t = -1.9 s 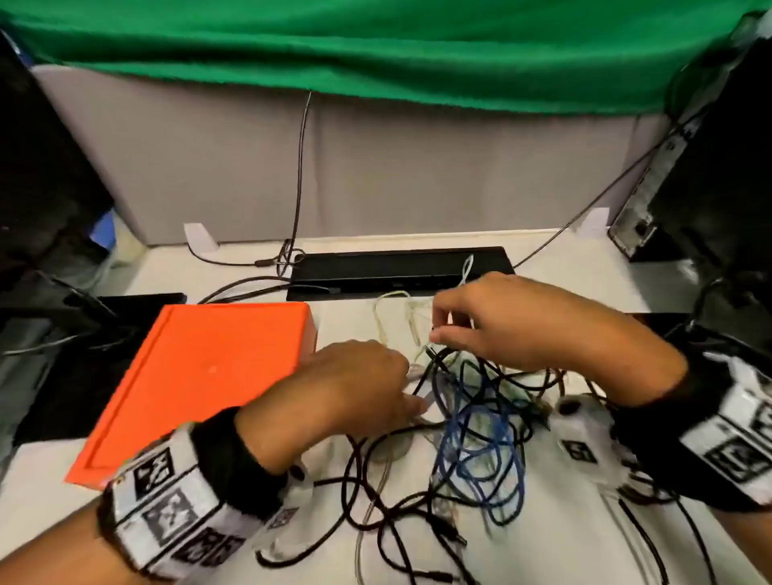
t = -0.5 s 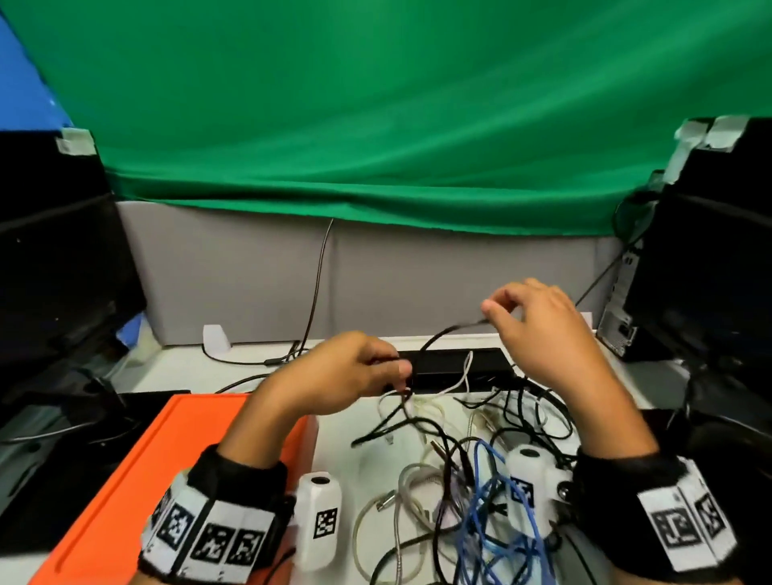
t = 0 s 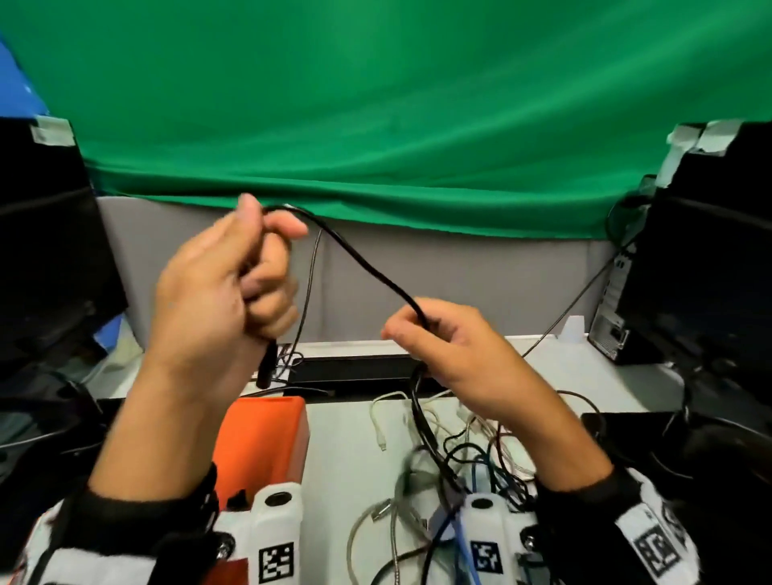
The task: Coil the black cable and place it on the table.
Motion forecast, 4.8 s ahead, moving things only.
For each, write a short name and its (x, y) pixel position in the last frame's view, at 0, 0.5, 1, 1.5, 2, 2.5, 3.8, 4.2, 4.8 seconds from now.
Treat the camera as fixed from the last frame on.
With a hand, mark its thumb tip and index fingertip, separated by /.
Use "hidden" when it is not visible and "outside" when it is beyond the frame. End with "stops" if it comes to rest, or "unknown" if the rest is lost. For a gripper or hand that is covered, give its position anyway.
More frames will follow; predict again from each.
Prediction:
black cable: (362, 262) (315, 240) (402, 344) (356, 264) (399, 291) (347, 345) (420, 293) (404, 302) (358, 319)
left hand: (199, 188)/(251, 225) (91, 175)/(151, 204) (438, 365)/(413, 367) (268, 225)/(287, 249) (336, 253)/(373, 270) (378, 277)/(386, 357) (408, 285)/(430, 331) (389, 278)/(415, 341) (287, 232)/(321, 208)
right hand: (389, 323)/(385, 344) (414, 352)/(448, 392) (442, 290)/(447, 310) (503, 308)/(506, 321) (425, 302)/(400, 307) (410, 314)/(411, 229) (438, 286)/(469, 268) (432, 293)/(440, 362) (387, 325)/(355, 301)

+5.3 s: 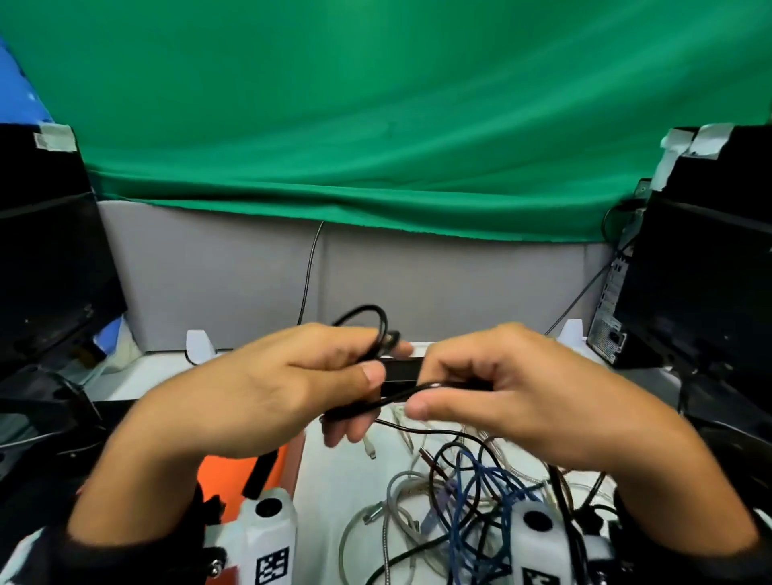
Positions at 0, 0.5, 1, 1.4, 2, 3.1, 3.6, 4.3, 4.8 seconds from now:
black cable: (384, 350) (347, 280) (386, 292) (340, 269) (312, 284) (296, 286) (377, 340) (325, 323) (387, 287)
left hand: (386, 369)/(406, 392) (308, 231)/(355, 226) (344, 243)/(405, 241) (290, 226)/(339, 218) (278, 279)/(288, 303) (260, 227)/(299, 213) (392, 353)/(395, 383) (355, 331)/(304, 356) (374, 271)/(363, 314)
right hand: (401, 408)/(433, 414) (400, 333)/(374, 307) (394, 312)/(401, 355) (511, 242)/(447, 303) (676, 193)/(593, 238) (382, 369)/(362, 355) (398, 374)/(408, 384) (505, 268)/(479, 300) (407, 330)/(403, 275)

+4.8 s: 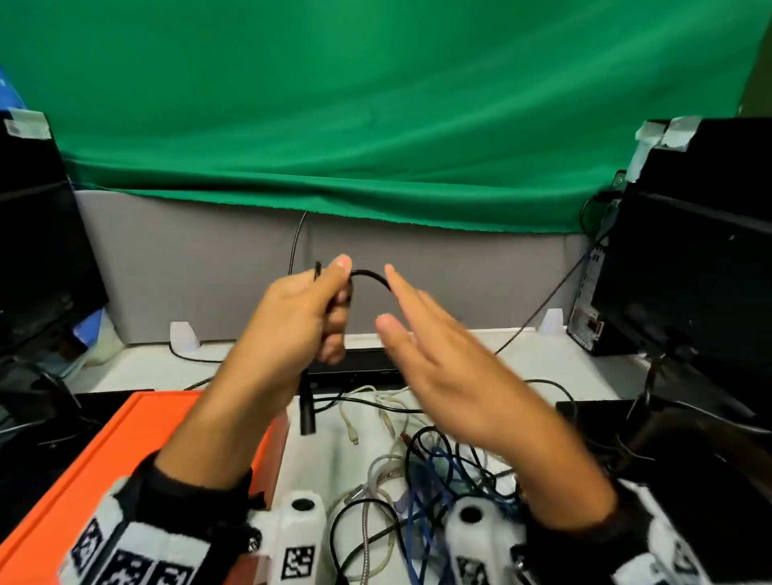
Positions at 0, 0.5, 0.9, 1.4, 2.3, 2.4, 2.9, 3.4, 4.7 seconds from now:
black cable: (362, 274) (377, 276) (384, 269) (317, 262) (287, 265) (259, 261) (365, 335) (331, 279) (294, 235)
left hand: (350, 259)/(338, 301) (357, 259)/(362, 310) (366, 247)/(370, 301) (327, 243)/(328, 201) (234, 211)/(302, 199) (214, 203)/(271, 188) (390, 358)/(352, 394) (297, 229)/(298, 265) (235, 191)/(248, 221)
right hand: (380, 315)/(379, 263) (396, 282)/(368, 274) (410, 276)/(374, 255) (355, 367)/(343, 361) (371, 325)/(361, 334) (349, 350)/(343, 361) (383, 385)/(405, 383) (389, 338)/(405, 335) (466, 304)/(466, 283)

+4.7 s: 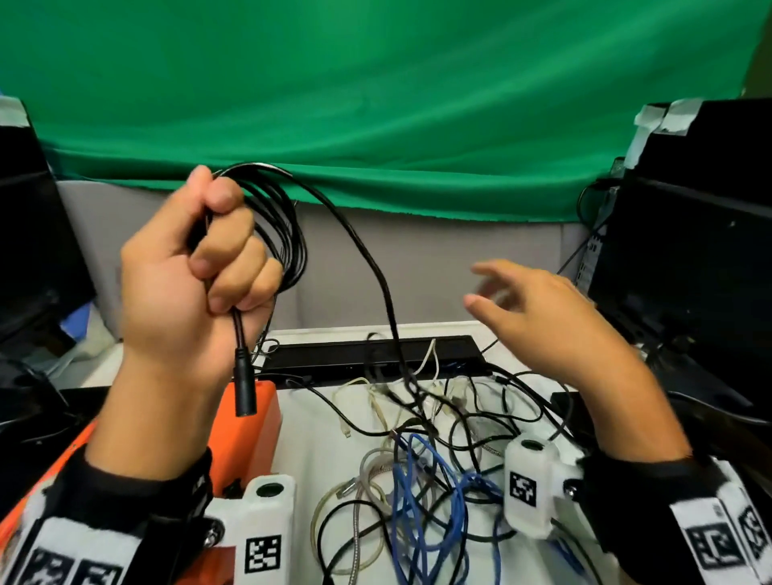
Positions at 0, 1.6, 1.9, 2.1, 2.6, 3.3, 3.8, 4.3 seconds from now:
black cable: (275, 223) (316, 252) (148, 195) (67, 186) (212, 224) (302, 282) (350, 338) (255, 266)
left hand: (211, 177)/(224, 207) (275, 201)/(293, 230) unknown
right hand: (459, 294)/(459, 273) (346, 331)/(330, 298) (426, 313)/(435, 345) (437, 322)/(447, 356) (431, 336)/(427, 302) (341, 345)/(327, 350) (439, 308)/(466, 308) (321, 383)/(328, 390)

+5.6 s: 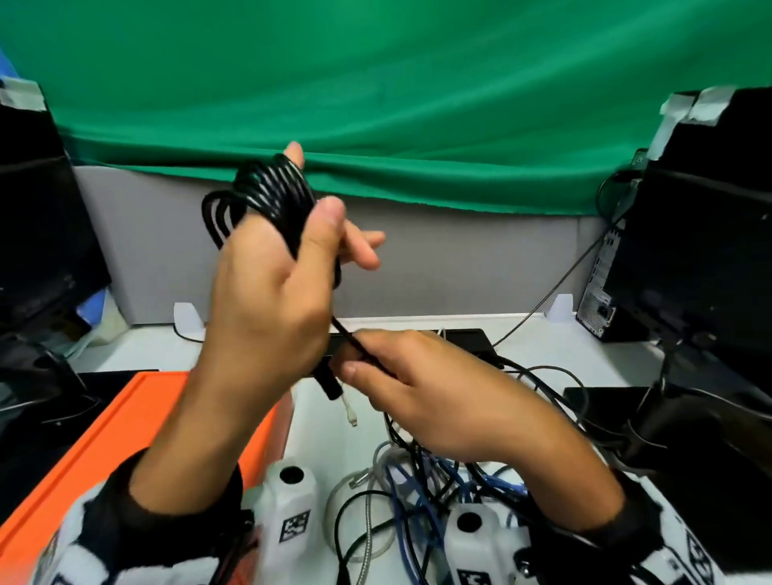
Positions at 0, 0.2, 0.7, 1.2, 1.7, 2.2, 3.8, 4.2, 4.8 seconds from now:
black cable: (275, 203) (335, 267) (307, 318) (292, 266) (356, 255) (383, 312) (301, 241) (410, 325) (412, 340)
left hand: (321, 199)/(377, 215) (387, 294)/(354, 342) (333, 396)/(307, 379) (273, 219)/(262, 262) (312, 188)/(374, 184) (420, 337)/(390, 390) (267, 183)/(280, 196) (406, 251)/(417, 279) (392, 265)/(381, 315)
right hand: (333, 366)/(353, 388) (373, 378)/(387, 392) (397, 385)/(406, 386) (433, 279)/(423, 299) (391, 291)/(373, 309) (400, 371)/(428, 372) (524, 198)/(496, 208) (424, 251)/(383, 219) (408, 240)/(386, 273)

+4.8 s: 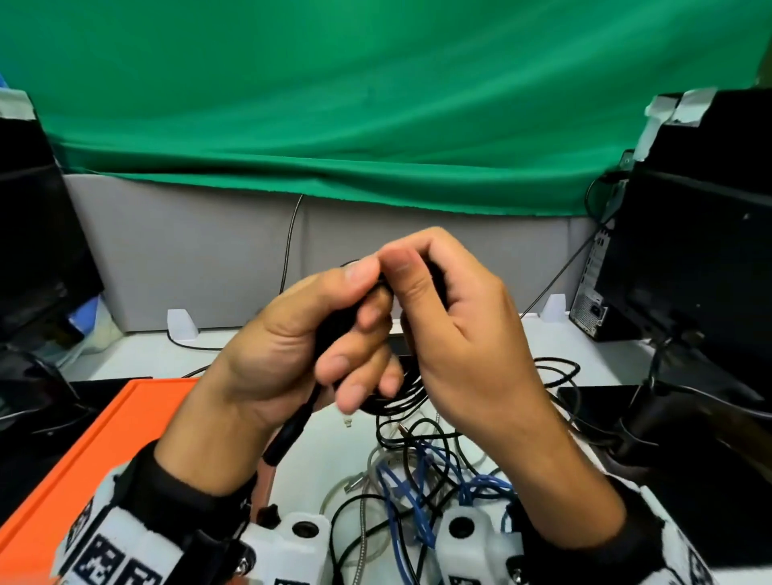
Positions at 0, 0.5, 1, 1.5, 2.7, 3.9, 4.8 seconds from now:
black cable: (398, 344) (399, 350) (276, 235) (392, 317) (419, 333) (395, 289) (307, 238)
left hand: (379, 270)/(368, 320) (407, 290)/(400, 336) (216, 172)/(266, 192) (376, 260)/(412, 334) (407, 280)/(404, 339) (352, 234)/(352, 288) (324, 223)/(324, 301)
right hand: (389, 246)/(370, 279) (411, 251)/(385, 288) (342, 344)/(338, 335) (427, 264)/(431, 257) (450, 235)/(413, 299) (441, 242)/(413, 261) (348, 346)/(347, 396)

